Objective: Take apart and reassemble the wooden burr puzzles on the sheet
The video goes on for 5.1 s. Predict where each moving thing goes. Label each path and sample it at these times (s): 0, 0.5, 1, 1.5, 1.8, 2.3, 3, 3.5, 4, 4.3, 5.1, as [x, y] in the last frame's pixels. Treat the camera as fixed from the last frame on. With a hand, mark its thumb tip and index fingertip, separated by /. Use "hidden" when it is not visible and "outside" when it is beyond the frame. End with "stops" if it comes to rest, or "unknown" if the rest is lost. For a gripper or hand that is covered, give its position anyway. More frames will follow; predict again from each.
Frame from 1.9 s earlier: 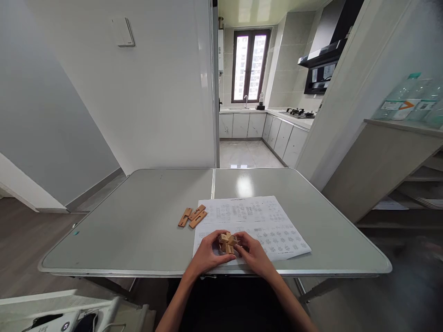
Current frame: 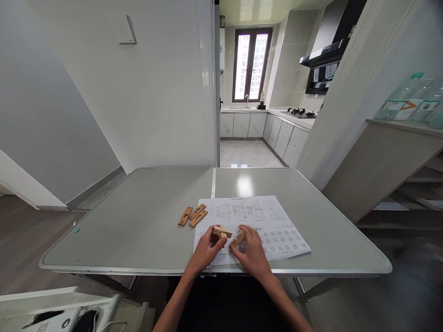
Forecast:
light wooden burr puzzle pieces: [224, 236] [226, 237] [226, 236] [226, 239] [227, 239] [230, 237] [231, 240] [233, 243] stops
left hand: [227, 236]/[225, 230] [229, 240]/[226, 229] [229, 241]/[226, 229] [232, 248]/[228, 232] [233, 250]/[229, 233] [229, 247]/[225, 228] [232, 254]/[230, 230] [235, 255]/[239, 235] [232, 254]/[233, 234] [230, 256]/[233, 233] [240, 261]/[236, 235]
right hand: [234, 244]/[238, 228] [230, 241]/[238, 227] [234, 240]/[238, 225] [235, 241]/[231, 237] [236, 240]/[233, 236] [247, 230]/[245, 230] [252, 229]/[247, 228] [248, 232]/[241, 231] [249, 233]/[242, 233] [245, 235]/[239, 235] [239, 237]/[234, 237]

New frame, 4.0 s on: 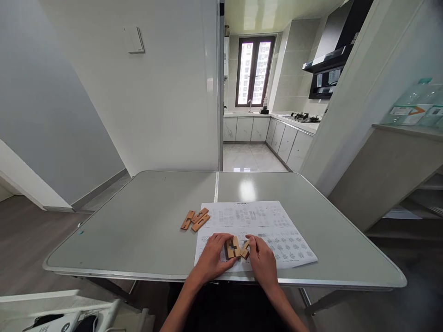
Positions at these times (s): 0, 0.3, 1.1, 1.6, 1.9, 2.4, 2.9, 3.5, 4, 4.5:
light wooden burr puzzle pieces: [235, 249] [235, 249] [235, 252] [219, 245] [181, 233] [175, 239] [181, 238] [174, 238] stops
brown slotted wooden puzzle pieces: [196, 219] [196, 219] [196, 219] [196, 219] [196, 219] [196, 219] [196, 219] [205, 219] [227, 228] [231, 233]
left hand: [235, 260]/[237, 239] [234, 262]/[236, 238] [243, 268]/[240, 241] [225, 254]/[222, 234] [189, 236]/[184, 223] [182, 239]/[176, 229] [190, 234]/[183, 221] [206, 226]/[206, 217] [224, 238]/[226, 231] [226, 236]/[224, 232]
right hand: [253, 239]/[246, 238] [249, 240]/[242, 240] [243, 243]/[238, 242] [242, 243]/[239, 241] [242, 244]/[238, 243] [242, 245]/[238, 244] [242, 245]/[238, 245] [242, 244]/[238, 245] [242, 244]/[238, 245] [239, 250]/[235, 241]

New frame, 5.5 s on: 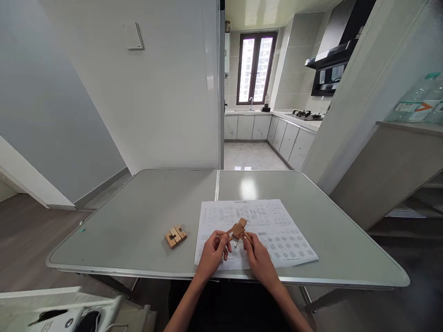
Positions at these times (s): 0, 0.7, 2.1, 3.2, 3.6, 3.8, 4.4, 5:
left hand: [227, 234]/[228, 240] [233, 240]/[231, 247] [234, 241]/[232, 247] [235, 242]/[235, 247] [235, 242]/[234, 247] [235, 241]/[234, 246] [237, 241]/[236, 246] [239, 243]/[238, 248]
right hand: [246, 239]/[242, 239] [250, 238]/[248, 233] [248, 243]/[247, 224] [250, 242]/[247, 224] [248, 242]/[245, 224] [249, 242]/[244, 225] [243, 245]/[239, 226] [242, 246]/[237, 229]

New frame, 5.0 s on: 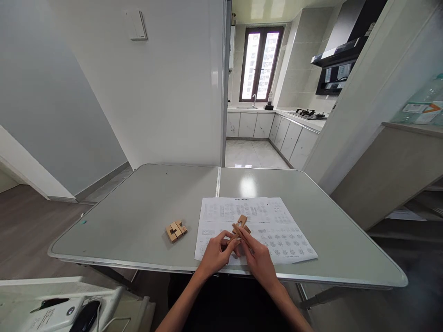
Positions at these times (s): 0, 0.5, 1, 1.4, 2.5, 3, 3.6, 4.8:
brown slotted wooden puzzle pieces: [239, 231] [239, 229] [230, 224] [228, 224] [226, 224] [227, 225] [233, 230] [238, 232]
left hand: [239, 239]/[238, 244] [239, 239]/[238, 245] [223, 227]/[227, 231] [222, 227]/[225, 230] [226, 232]/[227, 230] [227, 233]/[230, 231] [232, 237]/[236, 239] [235, 240]/[236, 252]
right hand: [243, 242]/[238, 225] [242, 241]/[237, 226] [238, 235]/[242, 215] [235, 230]/[241, 216] [246, 225]/[237, 221] [244, 228]/[239, 218] [237, 237]/[236, 220] [243, 232]/[235, 229]

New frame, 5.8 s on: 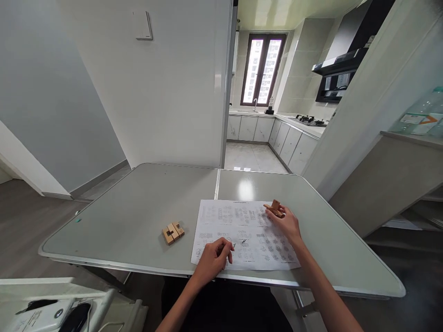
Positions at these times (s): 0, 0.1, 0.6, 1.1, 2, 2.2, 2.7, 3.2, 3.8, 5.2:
light wooden burr puzzle pieces: [173, 232] [173, 232] [173, 232] [173, 232] [178, 232] [187, 231] [225, 242] [224, 244] [223, 244] [225, 238]
left hand: [233, 242]/[234, 254] [232, 242]/[234, 254] [232, 241]/[233, 253] [212, 238]/[212, 242] [183, 234]/[179, 221] [192, 234]/[189, 219] [228, 250]/[230, 231] [227, 256]/[224, 230] [220, 256]/[218, 234] [225, 249]/[220, 227]
right hand: [268, 211]/[276, 206] [268, 210]/[276, 206] [269, 207]/[276, 205] [248, 241]/[248, 227] [248, 243]/[247, 234] [249, 243]/[247, 234] [248, 242]/[247, 234] [248, 243]/[245, 235] [230, 253]/[227, 244] [236, 238]/[234, 237]

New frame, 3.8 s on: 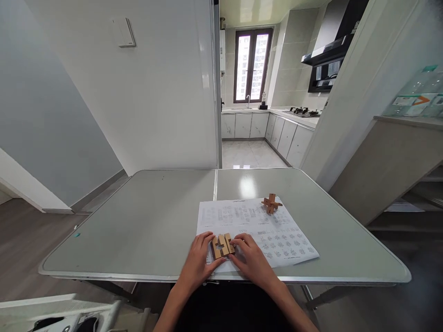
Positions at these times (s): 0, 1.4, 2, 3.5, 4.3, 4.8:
light wooden burr puzzle pieces: [223, 246] [224, 240] [220, 245] [216, 240] stops
left hand: [223, 258]/[218, 237] [226, 251]/[219, 229] [228, 255]/[223, 232] [222, 248]/[215, 230] stops
right hand: [232, 254]/[229, 246] [235, 239]/[235, 238] [229, 248]/[226, 243] [230, 245]/[228, 239] [229, 252]/[230, 231] [228, 251]/[226, 231]

